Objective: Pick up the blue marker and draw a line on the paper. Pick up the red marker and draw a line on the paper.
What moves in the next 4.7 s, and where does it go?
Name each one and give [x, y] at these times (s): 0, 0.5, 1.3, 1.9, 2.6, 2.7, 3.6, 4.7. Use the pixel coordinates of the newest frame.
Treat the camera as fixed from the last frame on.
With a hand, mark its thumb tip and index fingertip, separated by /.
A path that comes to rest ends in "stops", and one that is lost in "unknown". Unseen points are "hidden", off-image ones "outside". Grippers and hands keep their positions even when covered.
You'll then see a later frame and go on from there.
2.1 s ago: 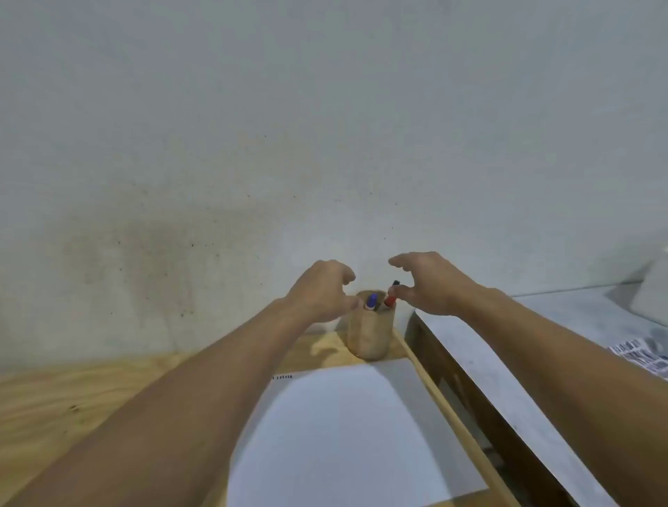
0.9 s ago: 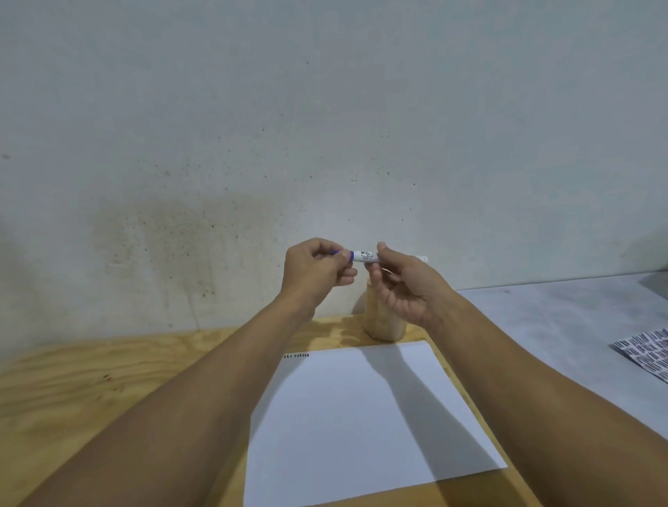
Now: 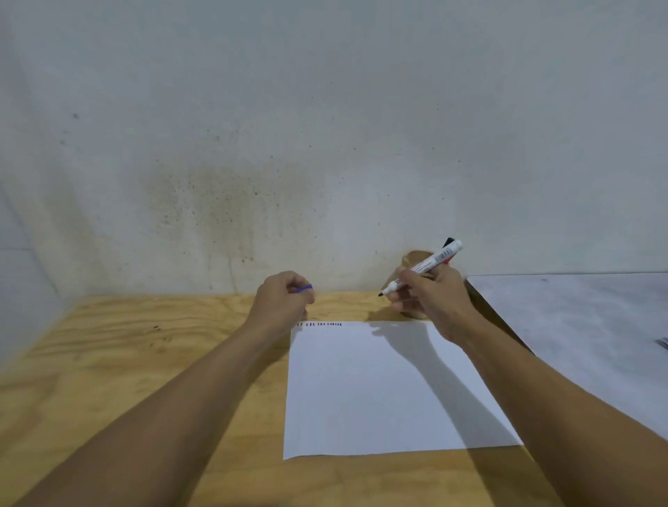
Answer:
blue marker: [422, 268] [384, 295] [380, 303] [390, 300] [394, 288] [395, 287] [444, 207] [433, 265]
blue marker cap: [304, 289] [292, 331] [293, 334] [291, 329] [343, 307] [347, 304] hidden [436, 259]
left hand: [308, 293]/[311, 294] [295, 335]/[300, 332] [297, 337]/[298, 328] [297, 333]/[299, 325] [340, 310]/[346, 305] [345, 307]/[350, 302] [411, 269]/[387, 252] [426, 267]/[407, 253]
right hand: [397, 271]/[397, 279] [354, 313]/[361, 314] [353, 316]/[360, 320] [358, 306]/[364, 305] [364, 296]/[367, 294] [365, 293]/[369, 293] [459, 210]/[463, 210] [433, 255]/[457, 267]

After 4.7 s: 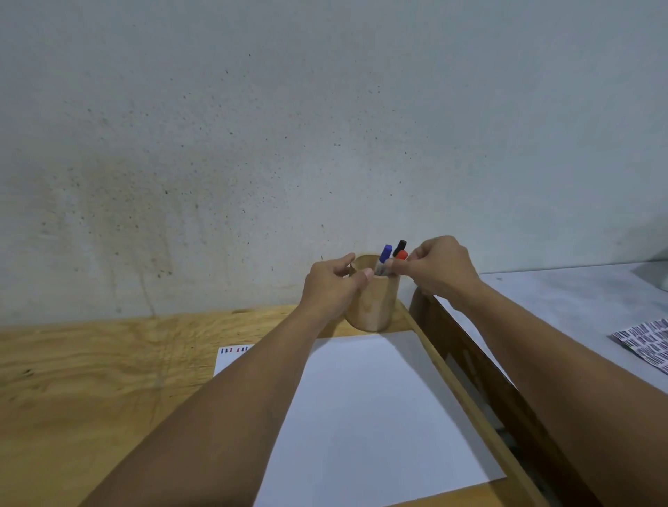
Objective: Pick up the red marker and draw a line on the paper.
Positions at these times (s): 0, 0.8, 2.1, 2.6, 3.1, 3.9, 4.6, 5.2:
red marker: [398, 261] [427, 199] [338, 277] [330, 314] [327, 319] stops
red marker cap: [402, 256] [442, 151] hidden [236, 355] [234, 361] [236, 323] [244, 330] [244, 330]
left hand: [375, 272]/[355, 258] [372, 267]/[352, 251] [233, 337]/[247, 345] [241, 356]/[252, 349] [241, 364]/[245, 354] [234, 329]/[237, 300] [251, 366]/[220, 330] [251, 368]/[217, 329]
right hand: [382, 259]/[409, 271] [434, 154]/[431, 151] [317, 298]/[310, 284] [301, 332]/[307, 332] [296, 334]/[305, 336] stops

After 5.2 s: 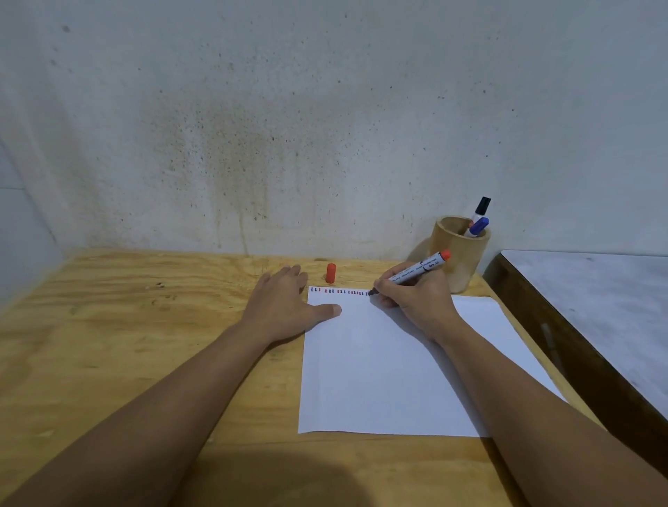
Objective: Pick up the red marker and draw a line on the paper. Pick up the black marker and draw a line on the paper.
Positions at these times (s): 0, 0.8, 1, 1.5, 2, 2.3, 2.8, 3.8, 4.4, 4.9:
red marker: [412, 272] [437, 235] [443, 231] [503, 218] [533, 189] [516, 137] [469, 218] [459, 221] stops
black marker: [476, 218] [476, 218] [476, 218] [476, 218] [476, 218] [476, 218] [487, 200] [513, 157] [440, 242] [379, 249]
red marker cap: [331, 273] [372, 245] [387, 241] [442, 227] [483, 218] [533, 184] [510, 191] [469, 204] stops
black marker cap: [482, 206] [482, 206] [482, 206] [482, 206] [482, 206] [482, 206] [501, 180] [547, 114] [391, 228] [326, 244]
left hand: [339, 307]/[305, 270] [364, 246]/[370, 243] [379, 244]/[386, 247] [435, 228]/[437, 232] [483, 224]/[478, 219] [447, 229]/[436, 213] [451, 237]/[445, 219] [458, 236]/[444, 223] [385, 230]/[393, 222] [325, 237]/[327, 244]
right hand: [381, 283]/[384, 286] [410, 233]/[416, 235] [419, 231]/[422, 236] [470, 216]/[464, 224] [496, 194]/[485, 212] [523, 151]/[512, 165] [483, 202]/[472, 197] [529, 135]/[528, 131] [412, 230]/[410, 242] [389, 252]/[377, 264]

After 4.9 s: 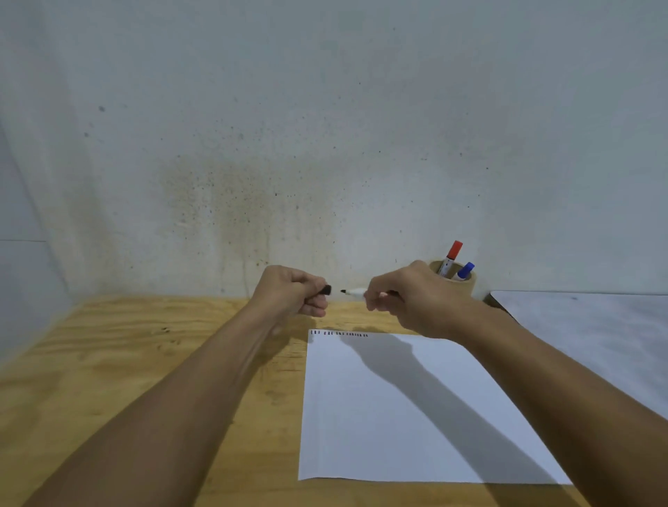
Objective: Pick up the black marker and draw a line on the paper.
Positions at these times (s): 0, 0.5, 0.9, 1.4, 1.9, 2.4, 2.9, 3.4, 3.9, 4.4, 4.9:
black marker: [374, 295] [383, 287] [404, 282] [417, 299] [420, 309] [413, 312] [412, 312] [414, 314] [432, 302] [455, 241] [450, 245]
black marker cap: [325, 290] [317, 294] [318, 301] [330, 310] [331, 311] [331, 311] [331, 311] [331, 311] [331, 311] [331, 311] [375, 292]
left hand: [323, 283]/[325, 289] [321, 300]/[316, 286] [321, 308]/[321, 298] [329, 310]/[332, 301] [363, 360]/[354, 346] [365, 363]/[357, 352] [364, 364]/[356, 350] [364, 364]/[355, 350] [363, 365]/[356, 351] [368, 362]/[351, 363] [337, 310]/[338, 308]
right hand: [383, 297]/[372, 308] [388, 295]/[380, 274] [395, 280]/[398, 269] [390, 302]/[394, 305] [387, 323]/[395, 322] [382, 324]/[384, 325] [380, 326]/[382, 327] [381, 328]/[383, 330] [399, 309]/[405, 304] [465, 262]/[462, 269] [450, 272]/[452, 274]

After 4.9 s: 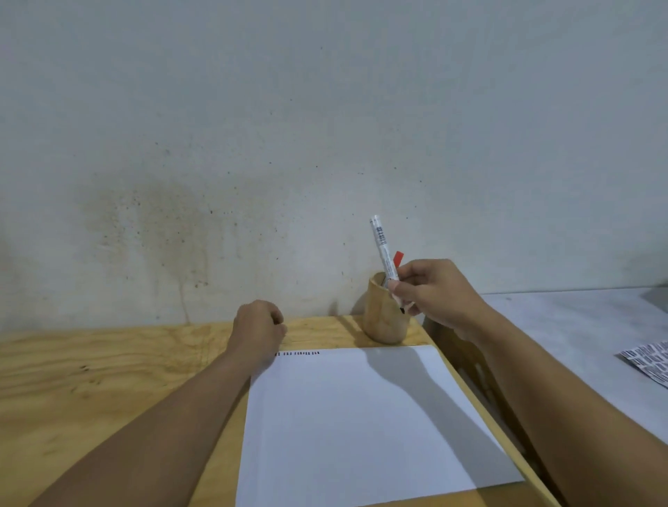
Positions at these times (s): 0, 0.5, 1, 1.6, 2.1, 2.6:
black marker: [386, 257] [423, 257] [426, 263] [447, 213] [419, 266] [413, 268]
black marker cap: [317, 308] [363, 283] [377, 282] [438, 259] hidden hidden
left hand: [283, 328]/[284, 326] [359, 291]/[362, 284] [373, 286]/[376, 285] [384, 284]/[374, 272] [366, 316]/[383, 291] [368, 319]/[383, 287]
right hand: [388, 283]/[390, 285] [391, 277]/[399, 273] [392, 275]/[395, 272] [431, 231]/[427, 238] [421, 253]/[423, 246] [395, 258]/[401, 262]

